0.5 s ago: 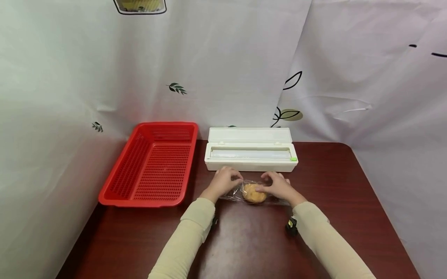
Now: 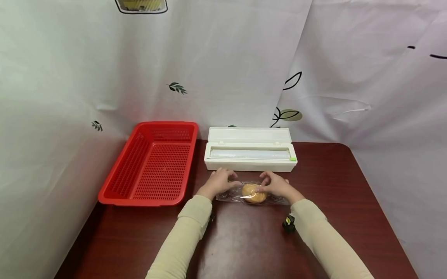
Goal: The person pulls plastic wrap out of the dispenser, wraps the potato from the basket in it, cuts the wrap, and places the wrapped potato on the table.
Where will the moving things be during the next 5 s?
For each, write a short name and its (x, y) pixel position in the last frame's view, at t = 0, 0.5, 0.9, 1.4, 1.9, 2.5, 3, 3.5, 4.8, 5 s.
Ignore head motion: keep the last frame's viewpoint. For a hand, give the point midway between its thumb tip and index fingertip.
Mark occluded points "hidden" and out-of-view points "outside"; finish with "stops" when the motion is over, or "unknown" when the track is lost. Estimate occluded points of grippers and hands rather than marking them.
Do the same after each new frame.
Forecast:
clear plastic wrap sheet: (253, 194) (253, 193) (252, 193) (250, 191) (248, 190) (255, 194) (259, 196) (264, 197) (256, 192) (252, 194)
left hand: (234, 183) (228, 187) (224, 185) (219, 184) (224, 183) (248, 188) (252, 194) (251, 191) (243, 188) (243, 188)
right hand: (256, 185) (255, 188) (255, 188) (257, 184) (254, 189) (252, 190) (254, 189) (278, 186) (265, 189) (255, 191)

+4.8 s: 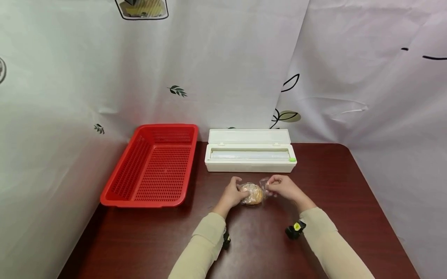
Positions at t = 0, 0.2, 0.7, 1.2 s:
right hand: (265, 190) (255, 191) (253, 193) (251, 196)

